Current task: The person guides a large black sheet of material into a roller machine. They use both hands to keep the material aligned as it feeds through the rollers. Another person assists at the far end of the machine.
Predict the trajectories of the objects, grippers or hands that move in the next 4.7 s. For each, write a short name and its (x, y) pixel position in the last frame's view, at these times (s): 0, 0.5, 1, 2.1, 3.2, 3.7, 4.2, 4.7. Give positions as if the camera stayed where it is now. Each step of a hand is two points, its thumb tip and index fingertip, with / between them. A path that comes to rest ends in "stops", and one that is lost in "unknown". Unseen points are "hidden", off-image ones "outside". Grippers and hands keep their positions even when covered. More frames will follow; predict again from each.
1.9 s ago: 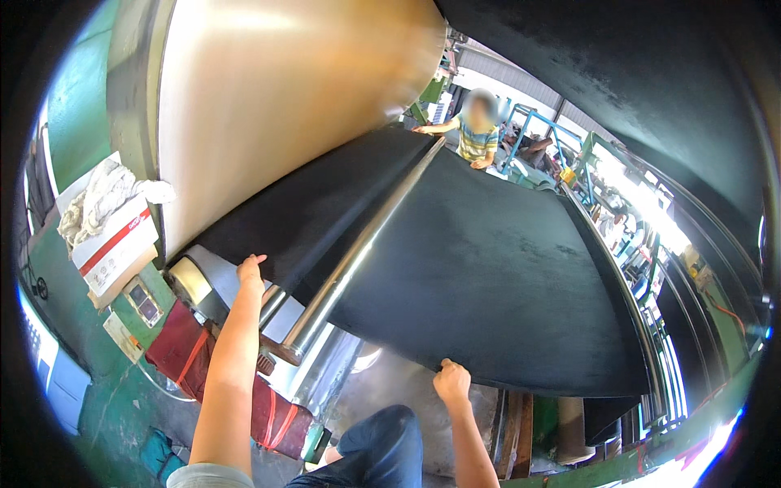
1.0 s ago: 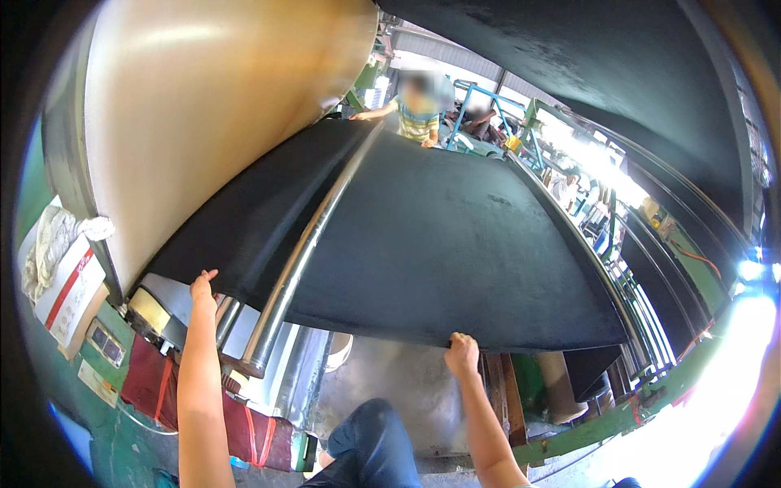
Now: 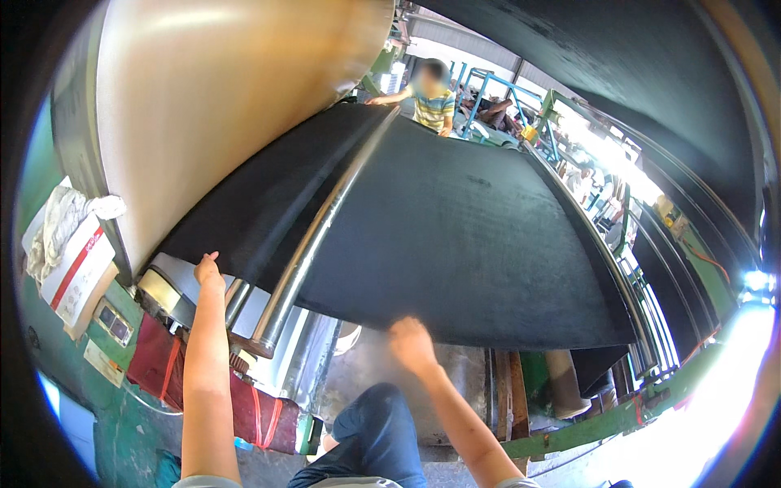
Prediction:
large black fabric sheet: (412, 226) (422, 230) (415, 228) (432, 233) (415, 225) (430, 229) (473, 240) (482, 248)
right hand: (400, 338)/(399, 331) (446, 344)/(445, 338) (406, 343)/(405, 341) (417, 342)/(417, 339) (439, 343)/(439, 342) (390, 339)/(393, 337) (415, 325)/(421, 317) (424, 338)/(426, 339)

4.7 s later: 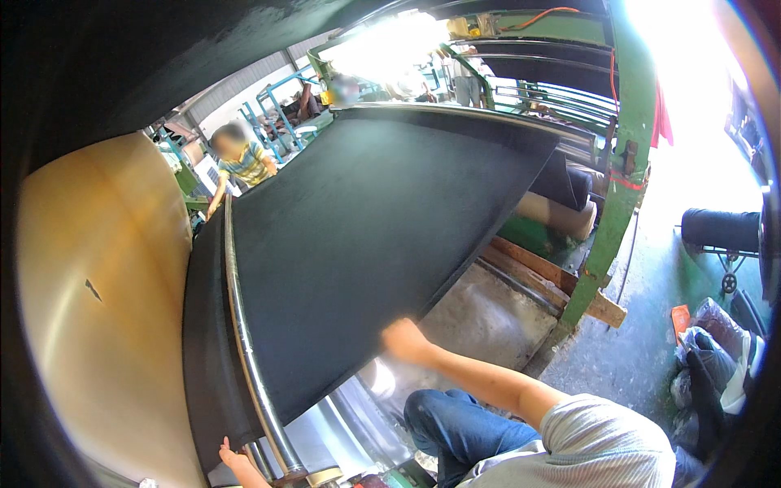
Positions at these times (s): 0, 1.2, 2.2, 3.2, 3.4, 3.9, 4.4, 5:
large black fabric sheet: (354, 234) (316, 262) (283, 304) (289, 294) (288, 292) (279, 292) (294, 278) (297, 280)
right hand: (388, 344)/(391, 342) (391, 335)/(394, 334) (371, 354)/(363, 352) (376, 366)/(372, 365) (363, 373)/(361, 371) (363, 358)/(356, 354) (398, 327)/(399, 325) (363, 367)/(364, 365)

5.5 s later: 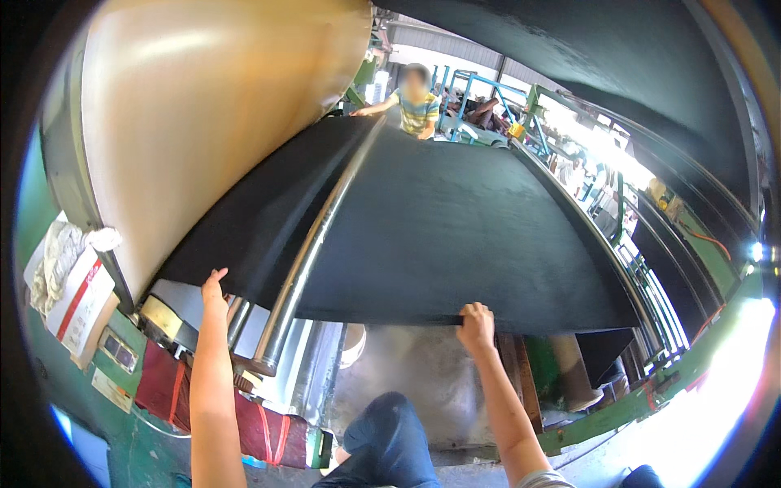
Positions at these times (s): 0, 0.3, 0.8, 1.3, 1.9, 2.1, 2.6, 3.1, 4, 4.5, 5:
large black fabric sheet: (409, 229) (409, 236) (406, 241) (404, 239) (406, 236) (407, 237) (408, 236) (425, 230) (431, 232) (436, 236) (426, 230)
left hand: (219, 267)/(224, 267) (215, 269)/(224, 269) (212, 271)/(222, 270) (210, 274)/(221, 273) (207, 275)/(218, 274) (214, 272)/(224, 273) (209, 275)/(219, 274) (213, 267)/(221, 267) (195, 270)/(206, 266) (194, 269)/(204, 267) (185, 274)/(189, 273)
right hand: (463, 325)/(463, 317) (457, 347)/(456, 345) (414, 348)/(414, 348) (380, 344)/(380, 339) (445, 343)/(444, 341) (426, 347)/(425, 345) (386, 343)/(387, 339) (463, 337)/(463, 336) (379, 347)/(382, 343) (437, 338)/(438, 336) (384, 350)/(383, 348)

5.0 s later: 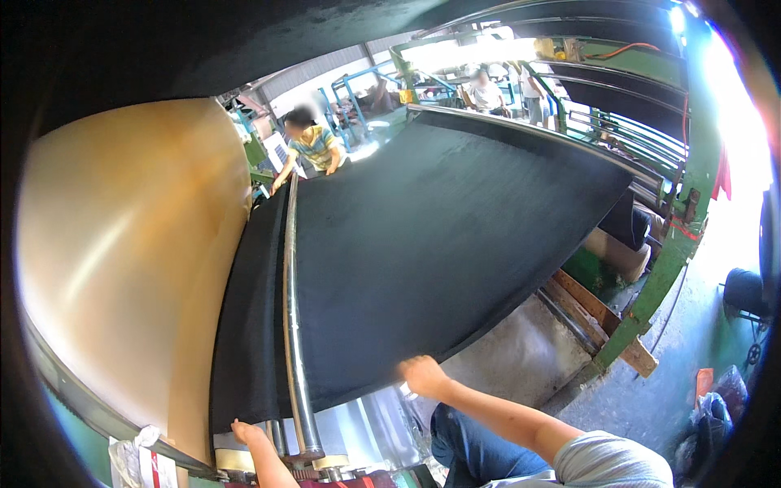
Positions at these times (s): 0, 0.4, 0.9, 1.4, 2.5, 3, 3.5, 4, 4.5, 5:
large black fabric sheet: (381, 250) (390, 240) (390, 244) (392, 244) (390, 241) (394, 248) (377, 253) (371, 263) (350, 284) (348, 298)
left hand: (236, 415)/(240, 412) (238, 410)/(244, 402) (238, 410)/(244, 403) (239, 409)/(244, 401) (240, 407)/(247, 400) (241, 408)/(247, 400) (246, 406)/(252, 399) (247, 407)/(251, 400) (252, 401)/(252, 402) (252, 396)/(253, 399)
right hand: (412, 373)/(411, 371) (405, 362)/(400, 353) (440, 347)/(442, 345) (404, 371)/(404, 369) (435, 353)/(436, 351) (402, 373)/(403, 370) (463, 321)/(463, 319) (434, 359)/(435, 359) (423, 354)/(417, 350) (463, 339)/(460, 337)

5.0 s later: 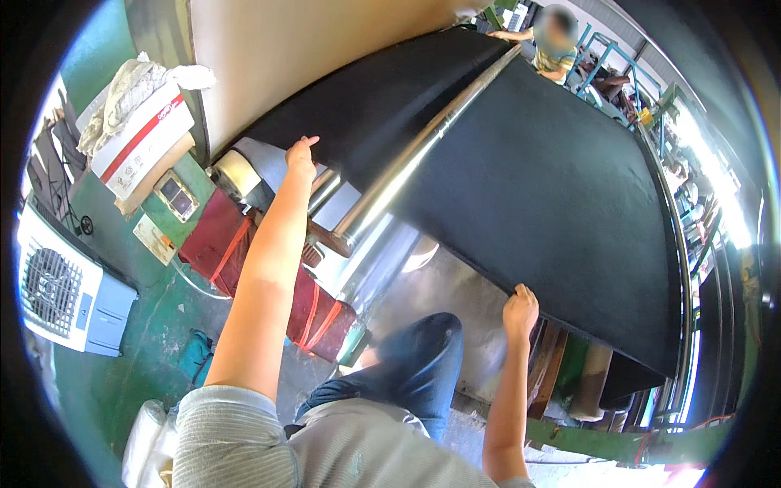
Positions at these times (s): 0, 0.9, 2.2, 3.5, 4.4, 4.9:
large black fabric sheet: (494, 165) (487, 170) (484, 187) (493, 196) (492, 197) (477, 160)
left hand: (307, 136)/(303, 139) (304, 136)/(302, 138) (298, 133)/(306, 130) (288, 130)/(292, 128) (289, 127)/(294, 125) (281, 148)/(289, 146)
right hand: (516, 295)/(516, 290) (557, 281)/(559, 271) (547, 286)/(550, 276) (492, 269)/(492, 261) (498, 287)/(500, 279) (514, 275)/(515, 266)

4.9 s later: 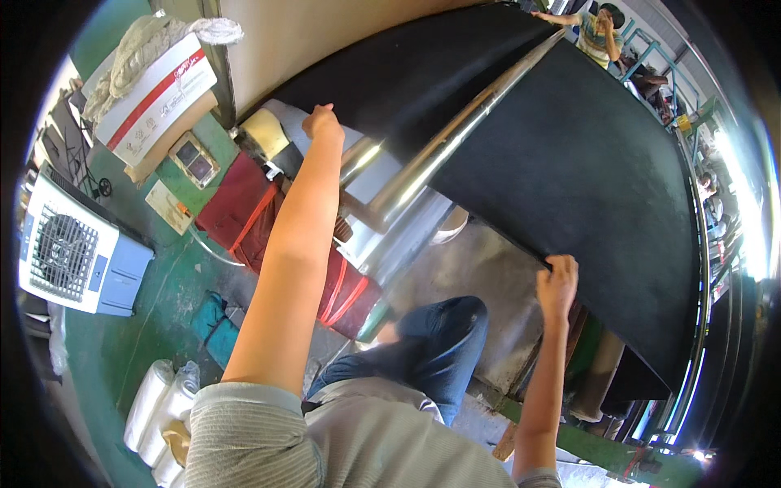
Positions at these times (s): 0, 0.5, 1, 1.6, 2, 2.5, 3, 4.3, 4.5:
large black fabric sheet: (531, 146) (544, 138) (565, 160) (605, 180) (607, 197) (607, 201) (614, 212) (589, 193) (584, 189)
left hand: (320, 110)/(330, 108) (318, 106)/(333, 106) (327, 102)/(326, 102) (333, 94)/(341, 95) (326, 93)/(339, 94) (319, 90)/(331, 91) stops
right hand: (550, 271)/(553, 262) (554, 293)/(555, 286) (520, 269)/(519, 265) (564, 290)/(564, 289) (526, 279)/(527, 279) (521, 264)/(526, 261) (540, 278)/(540, 279) (524, 273)/(526, 273) (505, 267)/(508, 267)

